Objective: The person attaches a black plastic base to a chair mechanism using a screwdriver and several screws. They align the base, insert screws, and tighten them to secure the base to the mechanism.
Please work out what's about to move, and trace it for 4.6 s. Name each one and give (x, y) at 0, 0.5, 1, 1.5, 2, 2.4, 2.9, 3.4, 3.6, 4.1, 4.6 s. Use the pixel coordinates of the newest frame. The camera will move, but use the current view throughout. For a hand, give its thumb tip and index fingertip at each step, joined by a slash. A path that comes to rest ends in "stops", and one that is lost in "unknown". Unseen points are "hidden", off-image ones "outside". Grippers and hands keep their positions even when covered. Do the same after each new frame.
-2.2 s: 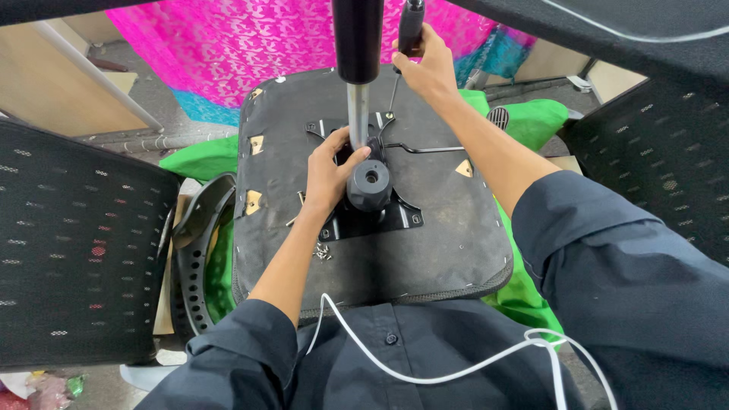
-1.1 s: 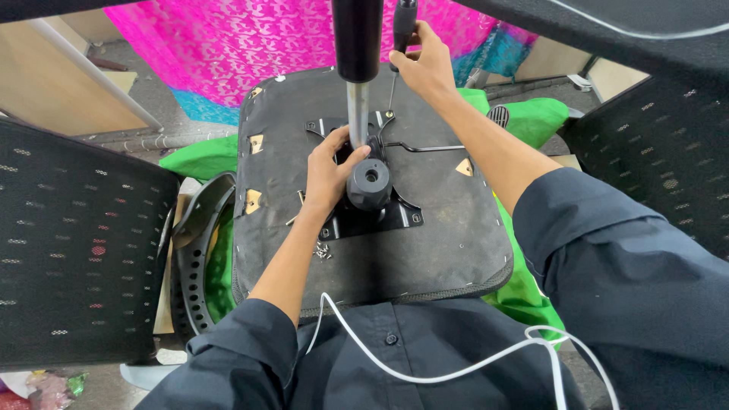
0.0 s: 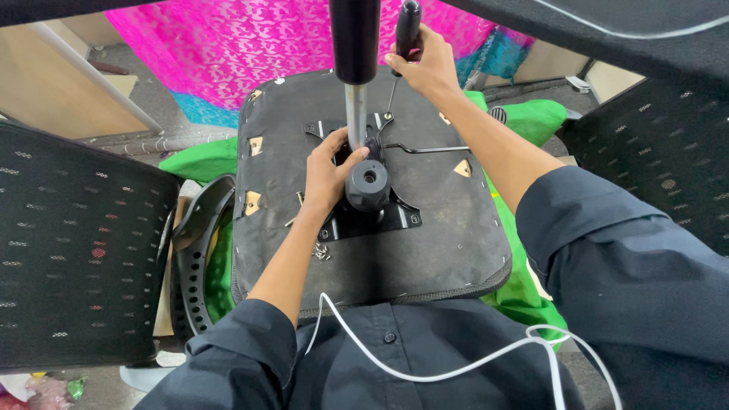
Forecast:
right hand: (387, 57)/(398, 42) (396, 57)/(404, 28) (395, 58)/(405, 31) (389, 53)/(404, 37) (391, 51)/(408, 37) (400, 53)/(407, 38) (401, 53)/(410, 27) (398, 53)/(412, 29) (402, 51)/(409, 30) (396, 52)/(407, 22) (389, 54)/(401, 39)

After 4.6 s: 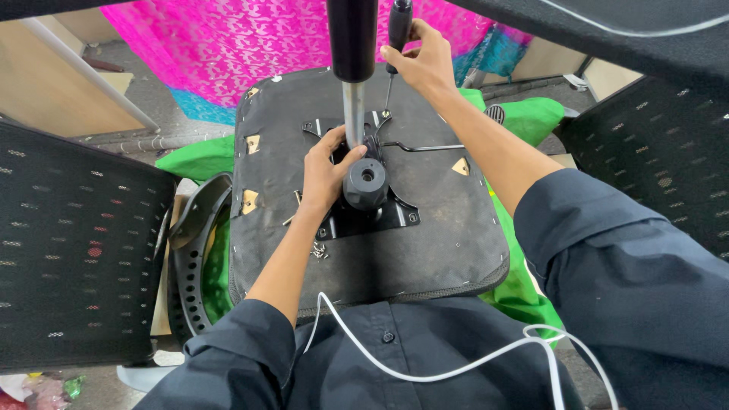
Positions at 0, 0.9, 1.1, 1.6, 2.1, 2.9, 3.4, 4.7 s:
right hand: (386, 51)/(398, 36) (391, 43)/(404, 27) (388, 48)/(402, 31) (384, 45)/(399, 23) (383, 47)/(400, 26) (390, 48)/(398, 23) (385, 48)/(403, 20) (391, 22)/(408, 18)

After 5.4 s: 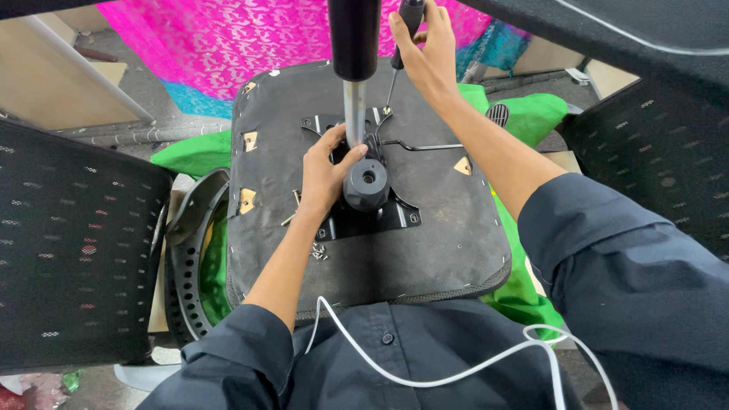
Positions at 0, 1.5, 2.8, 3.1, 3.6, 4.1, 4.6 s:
right hand: (392, 17)/(406, 9) (402, 17)/(407, 5) (391, 20)/outside (392, 21)/outside (393, 24)/outside (396, 28)/outside (389, 21)/(407, 0)

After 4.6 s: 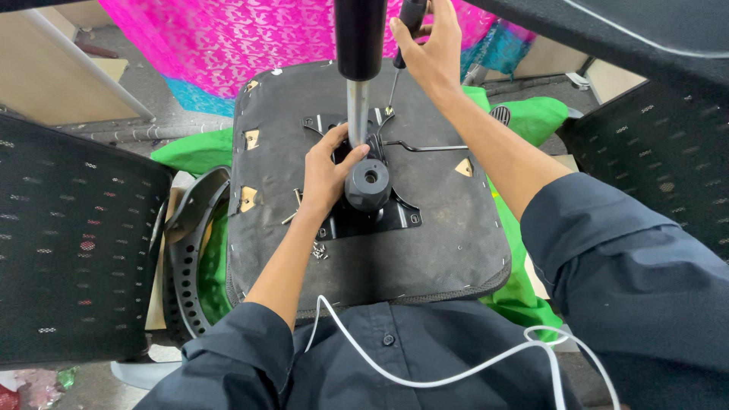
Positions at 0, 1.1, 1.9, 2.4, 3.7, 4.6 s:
black-handled screwdriver: (406, 40) (409, 41) (407, 39) (409, 43) (411, 48) (446, 48)
right hand: (396, 21)/(414, 1) (395, 19)/outside (402, 32)/outside (395, 29)/outside (398, 56)/(412, 31) (429, 38)/(441, 32)

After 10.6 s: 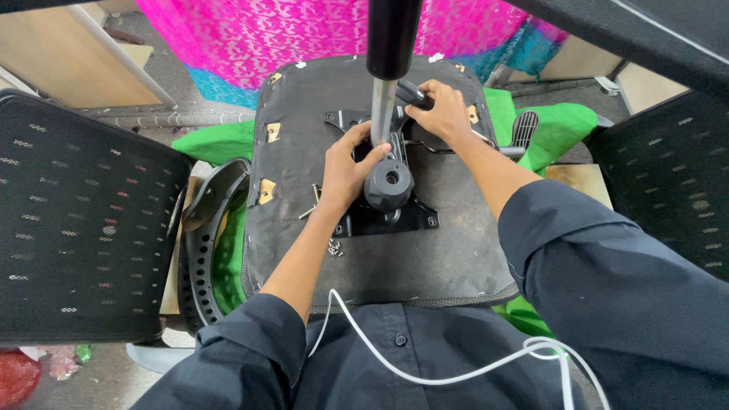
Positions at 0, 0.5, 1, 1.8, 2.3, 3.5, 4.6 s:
black-handled screwdriver: (433, 107) (433, 102) (451, 104) (442, 183) (409, 215) (411, 221) (401, 218)
brass-coloured screw: hidden hidden hidden (402, 190) (388, 224) hidden hidden
left hand: (387, 147)/(376, 122) (388, 146)/(375, 122) (388, 146)/(374, 120) (366, 184)/(367, 173) (379, 220)/(385, 217) (279, 230)/(266, 216) (268, 284)/(264, 291)
right hand: (407, 109)/(421, 89) (408, 105)/(421, 86) (430, 99)/(434, 85) (403, 202)/(411, 192) (384, 236)/(395, 219) (393, 235)/(408, 221) (385, 227)/(392, 221)

